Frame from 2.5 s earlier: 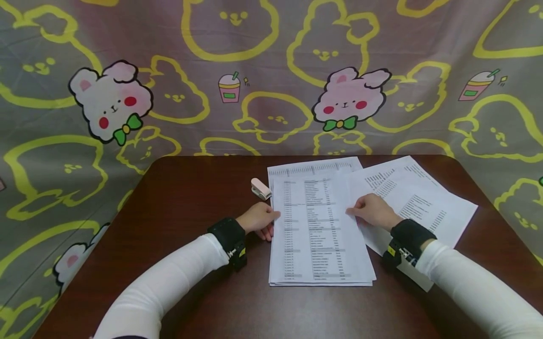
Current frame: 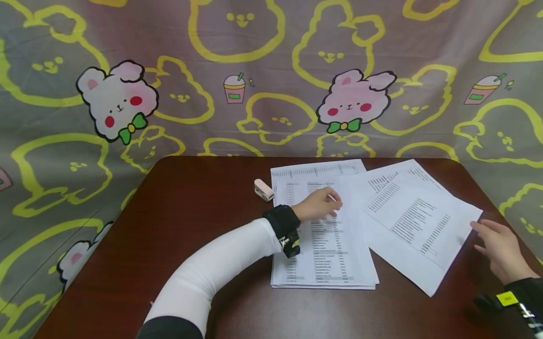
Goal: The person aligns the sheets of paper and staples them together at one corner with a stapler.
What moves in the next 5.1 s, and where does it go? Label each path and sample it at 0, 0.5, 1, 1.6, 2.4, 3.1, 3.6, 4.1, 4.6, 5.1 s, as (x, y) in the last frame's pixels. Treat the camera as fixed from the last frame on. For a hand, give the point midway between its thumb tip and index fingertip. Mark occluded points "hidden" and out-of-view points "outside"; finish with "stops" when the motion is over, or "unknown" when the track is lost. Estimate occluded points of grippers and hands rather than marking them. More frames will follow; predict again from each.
printed sheet with short table: (418, 225) (418, 225) (414, 221) (426, 214) (454, 208) (422, 207) (385, 205) (354, 205) (327, 214) (322, 226)
left hand: (326, 202) (340, 204) (351, 204) (358, 201) (377, 213) (360, 217) (331, 219) (303, 226) (280, 238) (273, 252)
right hand: (461, 219) (448, 218) (443, 223) (447, 227) (479, 229) unknown

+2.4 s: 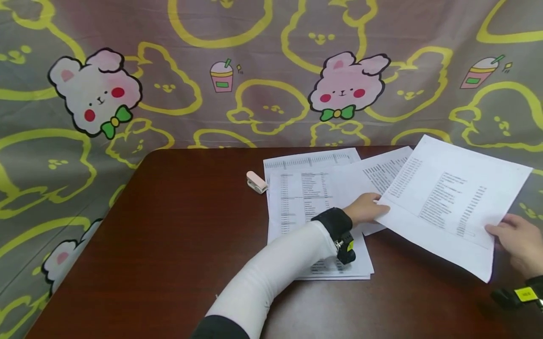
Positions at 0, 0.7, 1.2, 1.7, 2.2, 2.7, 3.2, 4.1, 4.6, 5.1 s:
printed sheet with short table: (450, 200) (417, 199) (378, 197) (347, 198) (320, 208) (314, 220) (314, 223) (314, 224) (319, 224) (319, 224)
left hand: (371, 204) (354, 209) (325, 211) (296, 220) (273, 232) (266, 247) (265, 249) (259, 248) (264, 235) (281, 219)

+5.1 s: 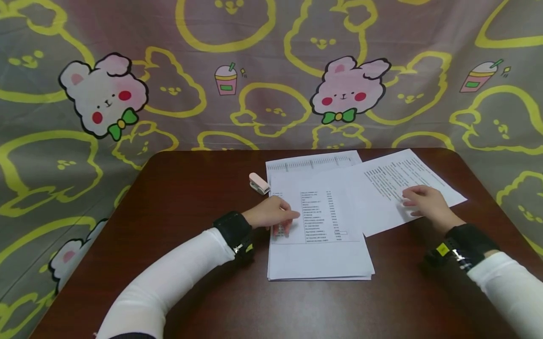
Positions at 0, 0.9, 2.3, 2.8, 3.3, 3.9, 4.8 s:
printed sheet with text paragraphs: (396, 186) (396, 186) (397, 185) (411, 188) (426, 191) (433, 194) (408, 191)
left hand: (283, 219) (304, 192) (334, 185) (346, 182) (354, 186) (359, 202) (345, 201)
right hand: (386, 190) (447, 189) (414, 192) unknown

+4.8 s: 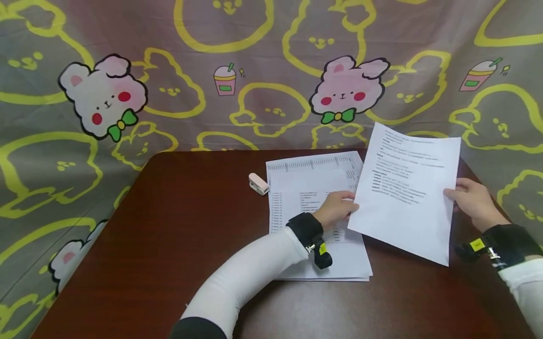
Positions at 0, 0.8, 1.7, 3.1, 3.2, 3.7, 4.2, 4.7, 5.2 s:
printed sheet with text paragraphs: (407, 190) (361, 202) (323, 213) (313, 221) stops
left hand: (344, 201) (304, 223) (272, 239) (260, 247) (260, 247) (258, 245) (262, 228) (272, 209) (283, 199)

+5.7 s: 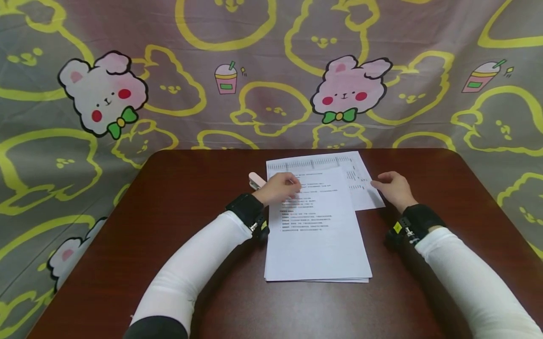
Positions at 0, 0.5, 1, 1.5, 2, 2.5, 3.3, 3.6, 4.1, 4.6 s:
printed sheet with long table: (344, 168) (344, 168) (344, 167) (345, 168) (344, 166) (333, 162) (335, 159) (342, 146) (354, 150) (356, 174)
left hand: (288, 186) (282, 169) (269, 161) (266, 159) (267, 163) unknown
right hand: (361, 180) (359, 177) (357, 178) (357, 177) (356, 177) (359, 174) (370, 157) (379, 148) (395, 137) (401, 141)

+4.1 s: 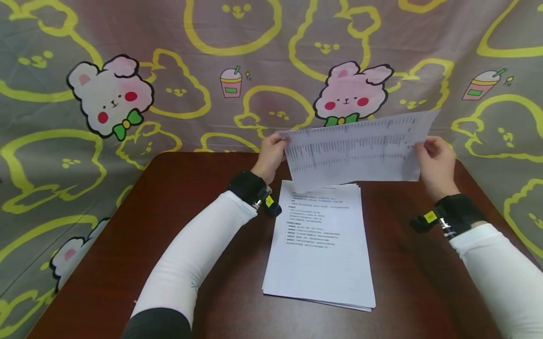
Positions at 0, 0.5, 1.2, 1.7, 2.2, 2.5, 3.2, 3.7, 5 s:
printed sheet with long table: (356, 153) (359, 177) (334, 227) (322, 223) (324, 219) (321, 228) (319, 236) stops
left hand: (280, 138) (282, 173) (285, 208) (277, 209) (275, 211) (274, 222) (266, 235) (264, 226) (274, 217)
right hand: (397, 142) (402, 145) (354, 175) (358, 179) (344, 198) (339, 204) (341, 214) (353, 218) (349, 217)

